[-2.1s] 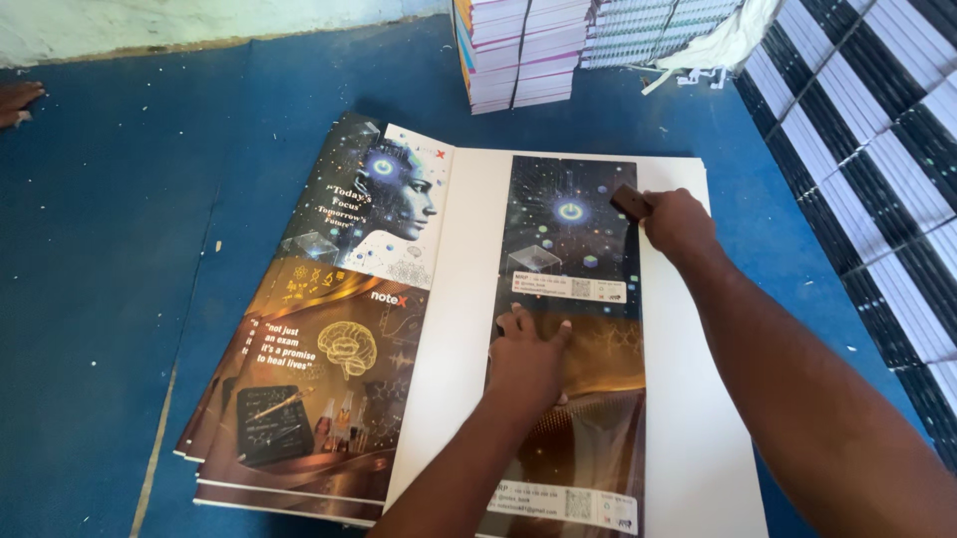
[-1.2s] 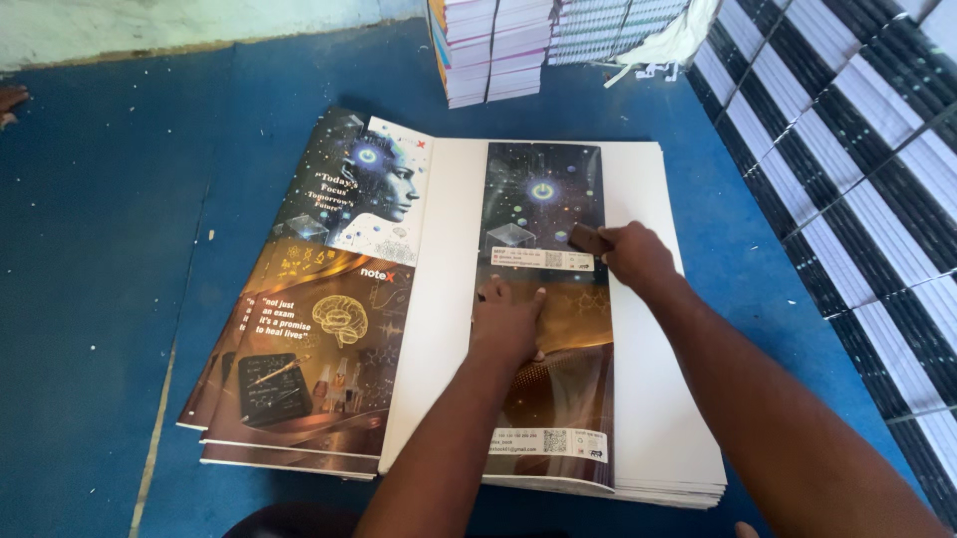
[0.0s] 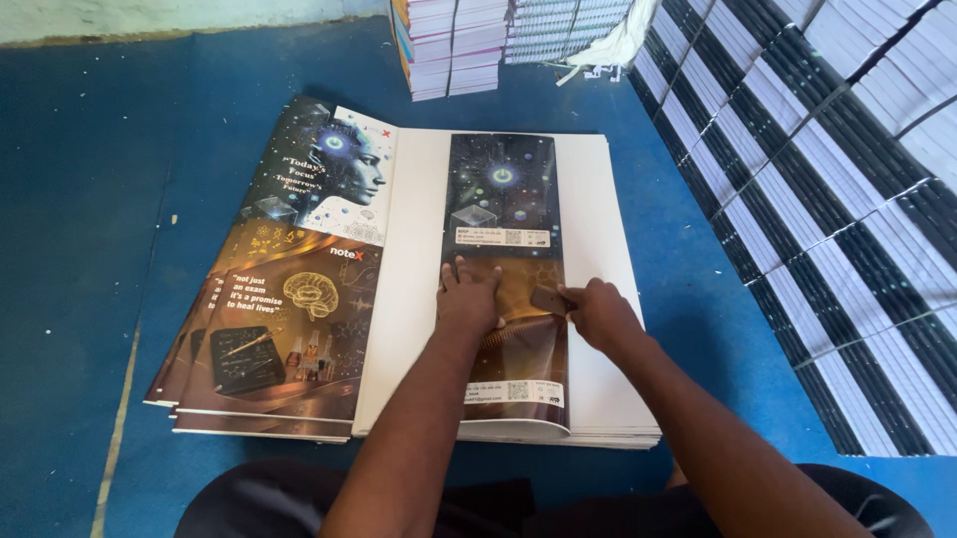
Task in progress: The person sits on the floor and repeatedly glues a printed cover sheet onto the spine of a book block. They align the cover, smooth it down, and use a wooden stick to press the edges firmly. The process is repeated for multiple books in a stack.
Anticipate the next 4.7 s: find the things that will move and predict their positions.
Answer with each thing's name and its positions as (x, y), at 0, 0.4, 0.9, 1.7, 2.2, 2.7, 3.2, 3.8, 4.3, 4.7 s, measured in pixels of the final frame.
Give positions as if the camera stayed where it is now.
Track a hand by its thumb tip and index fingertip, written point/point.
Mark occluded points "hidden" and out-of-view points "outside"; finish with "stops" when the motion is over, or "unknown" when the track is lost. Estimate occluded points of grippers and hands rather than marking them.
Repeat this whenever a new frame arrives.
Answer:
dark brown wooden stick: (556, 302) (560, 324) (562, 347) (562, 403) (563, 419) (570, 429) (604, 350) (708, 343) stops
printed cover sheet with white back: (504, 272) (504, 272) (504, 272) (504, 270) (504, 271) (501, 270) (503, 268) (508, 271) (488, 270) (473, 263)
left hand: (502, 326)/(499, 266) (503, 328)/(499, 266) (503, 328)/(499, 266) (502, 327)/(500, 266) (503, 326)/(500, 264) (502, 327)/(499, 265) (502, 328)/(498, 266) (502, 329)/(496, 269) (554, 319)/(519, 296) (527, 295)/(511, 295)
right hand: (571, 316)/(560, 288) (576, 337)/(566, 309) (578, 360)/(563, 331) (577, 404)/(558, 388) (581, 414)/(560, 404) (588, 428)/(570, 419) (618, 362)/(616, 357) (586, 331)/(595, 314) (561, 342)/(551, 310) (559, 355)/(546, 318)

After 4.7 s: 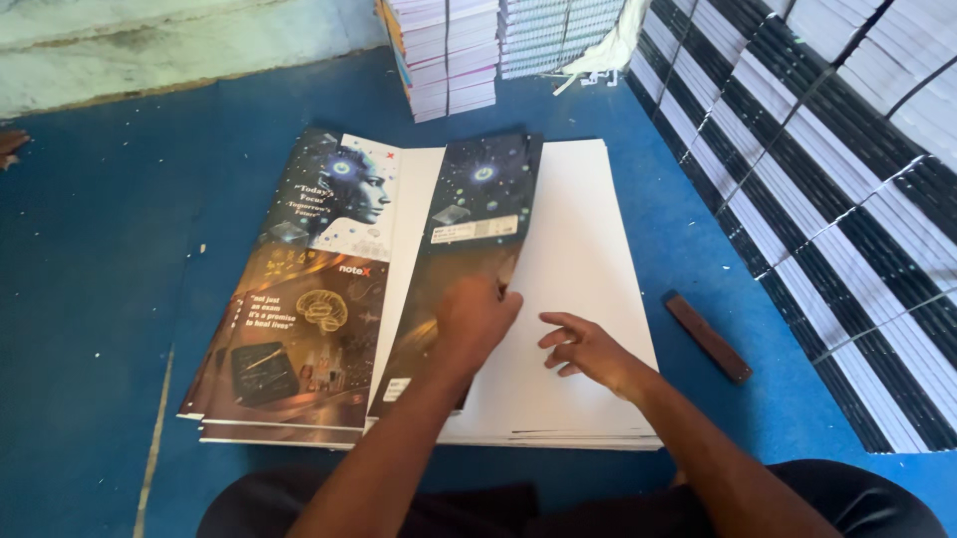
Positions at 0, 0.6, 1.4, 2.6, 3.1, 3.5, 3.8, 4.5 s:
printed cover sheet with white back: (464, 269) (380, 250) (314, 267) stops
printed cover sheet with white back: (546, 284) (546, 284) (546, 284) (496, 275) (521, 274) (524, 274) (521, 277) (517, 280)
left hand: (515, 295)/(501, 297) (357, 252)/(353, 249) (243, 277)/(243, 252) (390, 319)/(394, 324) (418, 331)/(418, 311) (431, 336)/(434, 309) (438, 333)/(438, 307) (453, 341)/(454, 320)
right hand: (553, 353)/(541, 318) (587, 342)/(595, 311) (603, 335)/(642, 326) (650, 296)/(648, 285) (673, 290)/(668, 280) (665, 270)/(658, 266) (635, 270)/(642, 253) (571, 297)/(570, 268)

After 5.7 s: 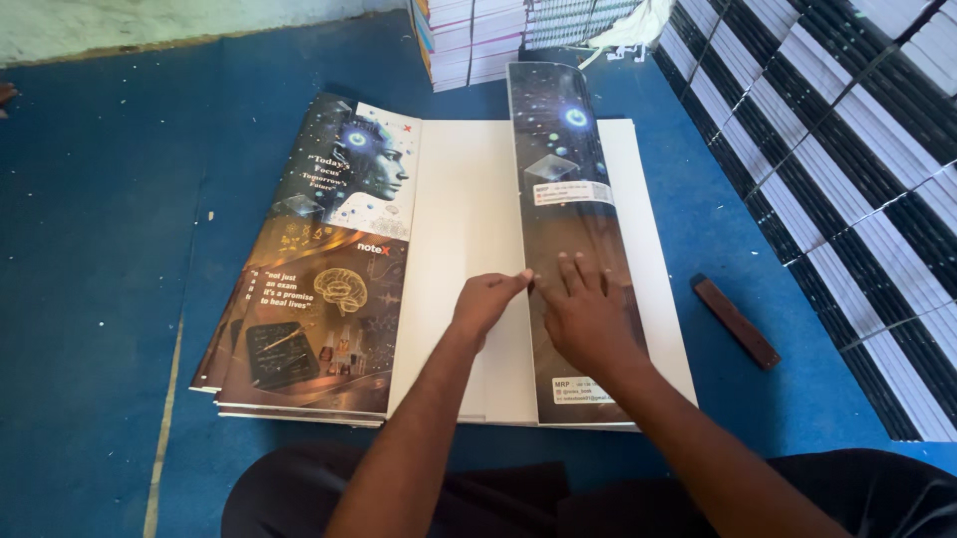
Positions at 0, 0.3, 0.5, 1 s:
printed cover sheet with white back: (576, 242) (567, 241) (562, 240) (555, 239)
left hand: (528, 275)/(524, 292) (523, 281)/(522, 293) (517, 279)/(514, 294) (503, 277)/(495, 288)
right hand: (551, 312)/(541, 276) (541, 310)/(536, 281) (542, 303)/(537, 275) (583, 246)/(599, 207)

